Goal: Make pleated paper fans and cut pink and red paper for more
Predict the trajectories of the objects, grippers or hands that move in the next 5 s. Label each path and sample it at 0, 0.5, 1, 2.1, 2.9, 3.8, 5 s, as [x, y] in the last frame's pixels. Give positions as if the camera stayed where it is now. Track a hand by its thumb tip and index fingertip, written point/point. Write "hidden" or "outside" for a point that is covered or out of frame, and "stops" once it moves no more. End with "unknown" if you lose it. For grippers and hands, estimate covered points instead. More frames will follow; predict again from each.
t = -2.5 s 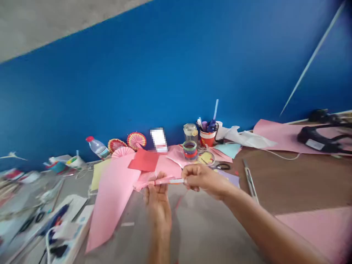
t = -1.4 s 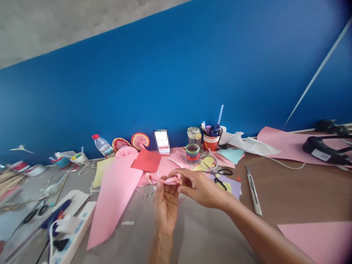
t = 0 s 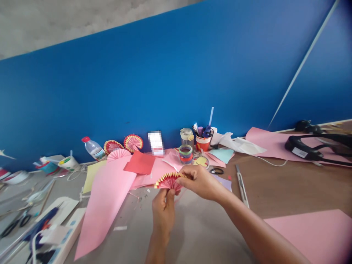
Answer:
pleated pink paper fan with red and yellow rim: [169, 182] [168, 182] [167, 182] [174, 182] [176, 184] [177, 180] [170, 182]
left hand: [174, 187]/[178, 191] [171, 188]/[176, 191] [170, 187]/[175, 189] [177, 189]/[181, 197] [180, 192]/[182, 202] [176, 191]/[175, 187] [163, 183]/[162, 182]
right hand: [181, 179]/[188, 184] [178, 180]/[190, 183] [177, 180]/[185, 185] [182, 179]/[191, 186] [179, 183]/[184, 181] [180, 176]/[190, 181] [177, 179]/[174, 175]

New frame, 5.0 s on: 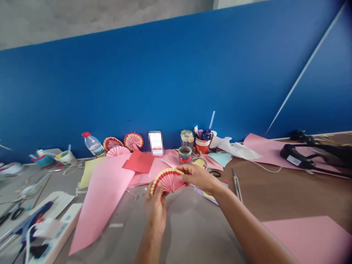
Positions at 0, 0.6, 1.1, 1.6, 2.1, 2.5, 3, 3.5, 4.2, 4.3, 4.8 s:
pleated pink paper fan with red and yellow rim: [169, 181] [175, 178] [166, 175] [163, 174] [163, 176] [173, 177] [172, 173] [167, 175] [171, 174] stops
left hand: [163, 181]/[161, 181] [178, 189]/[174, 182] [168, 184]/[166, 184] [162, 182]/[160, 182] [162, 182]/[160, 184] [175, 185]/[168, 178] [169, 183]/[167, 184] [170, 183]/[167, 184] [178, 185]/[175, 183] [178, 185]/[176, 184] [174, 186]/[166, 179]
right hand: [177, 178]/[173, 175] [184, 166]/[181, 154] [177, 173]/[175, 163] [177, 169]/[179, 173] [176, 177]/[172, 175] [179, 172]/[180, 171] [179, 167]/[180, 167] [173, 169]/[177, 169] [178, 169]/[179, 170] stops

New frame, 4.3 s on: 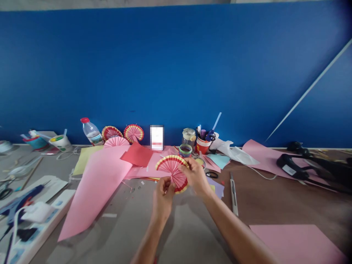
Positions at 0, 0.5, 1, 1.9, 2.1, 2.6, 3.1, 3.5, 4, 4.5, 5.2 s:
pleated pink paper fan with red and yellow rim: [173, 170] [172, 170] [174, 171] [167, 168] [167, 169] [167, 167] [165, 167] [168, 170] [173, 172] [172, 173] [170, 174]
left hand: [177, 182]/[174, 180] [173, 182]/[165, 175] [165, 177]/[160, 174] [164, 178]/[162, 178] [165, 178]/[163, 177] [166, 178]/[163, 178] [165, 178]/[163, 177] [167, 178]/[164, 177] [173, 180]/[170, 180] [170, 180]/[169, 180] [176, 180]/[176, 181]
right hand: [180, 165]/[180, 166] [179, 166]/[179, 164] [178, 167]/[178, 162] [172, 175]/[173, 178] [173, 175]/[173, 177] [172, 173]/[174, 179] [169, 173]/[170, 180] [180, 170]/[180, 152] [178, 167]/[178, 166] [176, 168]/[177, 166] [174, 169]/[176, 170]

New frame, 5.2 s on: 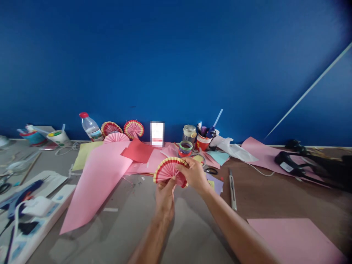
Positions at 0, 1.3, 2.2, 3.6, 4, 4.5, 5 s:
pleated pink paper fan with red and yellow rim: [171, 170] [168, 169] [170, 169] [170, 165] [175, 164] [169, 160] [169, 161]
left hand: [177, 175]/[177, 177] [172, 174]/[170, 174] [168, 173]/[168, 174] [167, 173]/[165, 174] [173, 174]/[175, 176] [168, 172]/[169, 173] [173, 174]/[175, 177]

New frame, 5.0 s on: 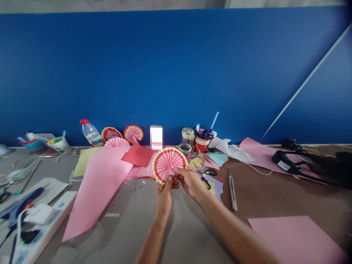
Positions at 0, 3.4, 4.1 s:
pleated pink paper fan with red and yellow rim: [169, 164] [165, 183] [165, 183]
left hand: [173, 176]/[175, 179] [153, 176]/[158, 173] [151, 178]/[157, 175]
right hand: [174, 168]/[179, 172] [159, 155]/[159, 155] [150, 153]/[153, 149]

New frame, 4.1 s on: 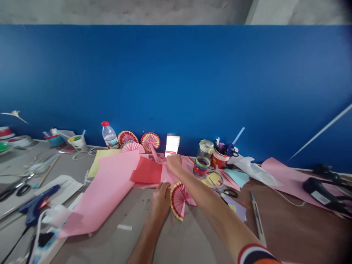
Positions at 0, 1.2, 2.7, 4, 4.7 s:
narrow pink paper strip: hidden [171, 155] [180, 189] [187, 186] [183, 183]
black-handled scissors: [224, 193] [224, 193] [224, 193] [224, 195] [239, 203]
left hand: [167, 190]/[172, 187] [167, 186]/[169, 184] [173, 184]/[171, 185] [187, 196]/[185, 195] [184, 192]/[182, 193]
right hand: [164, 161]/[166, 157] [177, 162]/[174, 159] [187, 198]/[184, 192] [228, 205]/[222, 192] [248, 212]/[236, 202]

